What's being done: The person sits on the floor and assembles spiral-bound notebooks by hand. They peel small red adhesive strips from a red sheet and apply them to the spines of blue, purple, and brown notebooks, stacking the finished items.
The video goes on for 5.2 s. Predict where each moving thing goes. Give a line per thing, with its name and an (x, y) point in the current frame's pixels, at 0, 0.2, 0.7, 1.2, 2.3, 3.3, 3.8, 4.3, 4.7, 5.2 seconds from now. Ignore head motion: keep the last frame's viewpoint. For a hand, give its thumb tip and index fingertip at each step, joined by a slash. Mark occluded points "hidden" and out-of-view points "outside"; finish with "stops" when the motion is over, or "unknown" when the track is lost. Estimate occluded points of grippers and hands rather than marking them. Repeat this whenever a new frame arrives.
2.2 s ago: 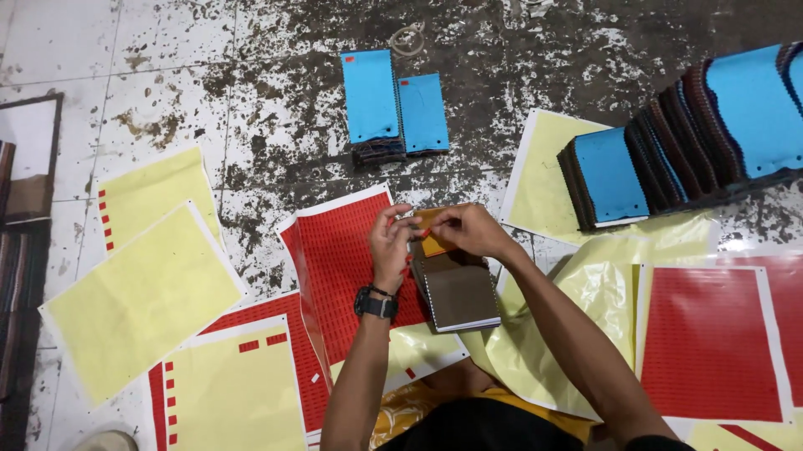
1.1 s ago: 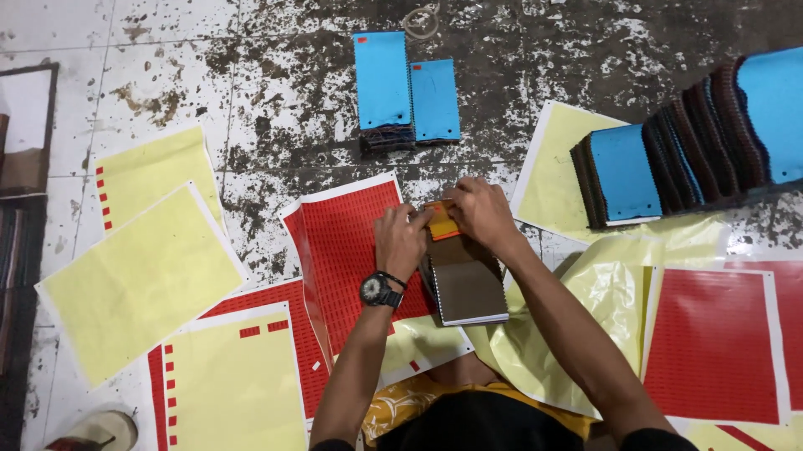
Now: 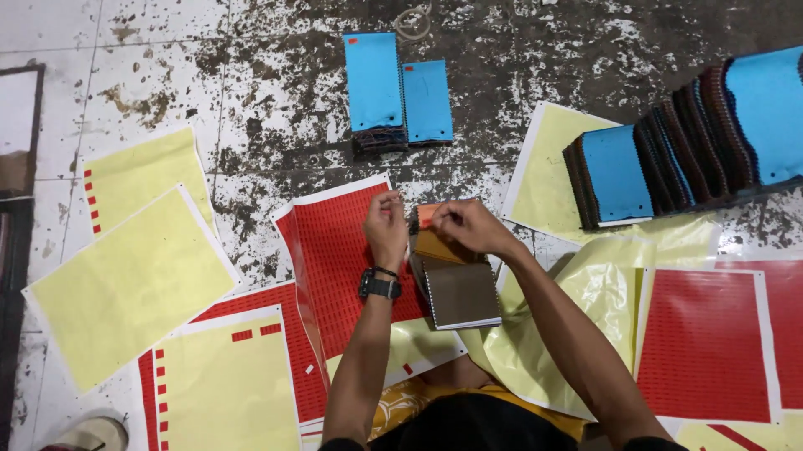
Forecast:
left hand: (396, 204)/(397, 194) (403, 220)/(407, 212) (415, 222)/(426, 217) (401, 216)/(407, 204) (414, 218)/(416, 200) (413, 207)/(413, 196) (414, 208)/(437, 205) (410, 202)/(433, 192) (422, 209)/(443, 222) (448, 230)/(447, 217)
right hand: (434, 225)/(430, 226) (437, 216)/(432, 218) (443, 222)/(442, 210) (446, 221)/(448, 218) (439, 217)/(437, 218) (449, 220)/(455, 217) (449, 261)/(429, 223) (451, 232)/(443, 220) (457, 316)/(455, 305) (524, 294)/(531, 269)

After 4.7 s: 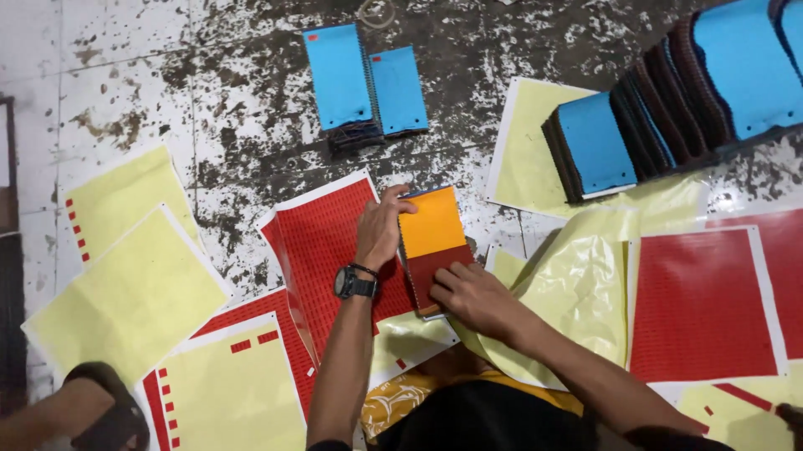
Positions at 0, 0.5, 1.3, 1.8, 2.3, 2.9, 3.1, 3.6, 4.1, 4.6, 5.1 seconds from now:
small red sticker: hidden hidden hidden hidden hidden (596, 282) (608, 268) (592, 263) (609, 256) (601, 254) (595, 255)
left hand: (392, 203)/(418, 213) (424, 221)/(422, 208) (573, 293)/(555, 250) (605, 318)/(603, 284) (590, 308)/(593, 283) (598, 292)/(602, 275) (605, 302)/(606, 266) (592, 295)/(588, 261) (612, 291)/(602, 253) (606, 294)/(597, 253) (597, 292)/(590, 254)
right hand: (443, 306)/(439, 295) (505, 277)/(510, 252) (621, 323)/(627, 307) (622, 305)/(631, 299) (599, 298)/(606, 298) (597, 292)/(607, 294) (589, 300)/(602, 297) (599, 284)/(607, 286) (606, 312)/(607, 297) (607, 294)/(606, 288) (607, 294)/(610, 282)

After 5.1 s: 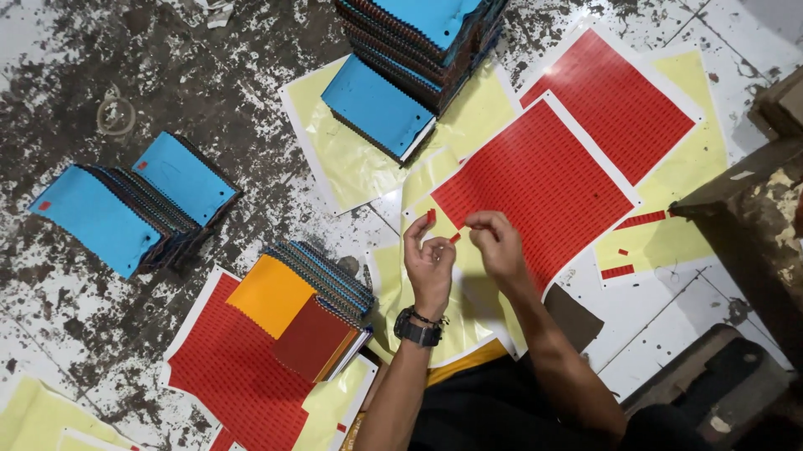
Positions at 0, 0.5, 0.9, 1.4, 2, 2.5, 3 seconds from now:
small red sticker: (430, 215) (428, 213) (418, 200) (414, 200) (402, 196) (389, 202) (394, 205)
small red sticker: (454, 237) (453, 237) (439, 218) (436, 216) (429, 218) (424, 215) (424, 222)
small red sticker: hidden hidden hidden (459, 233) (446, 228) stops
left hand: (452, 246)/(427, 216) (451, 241)/(424, 214) (449, 236)/(427, 210) (453, 241)/(427, 211) (444, 228)/(417, 209) (396, 227)/(388, 204) (394, 229)/(393, 207)
right hand: (470, 233)/(467, 220) (462, 225)/(477, 212) (456, 228)/(467, 226) (460, 239)/(465, 232) (459, 223)/(467, 218) (418, 267)/(436, 238) (456, 223)/(461, 221)

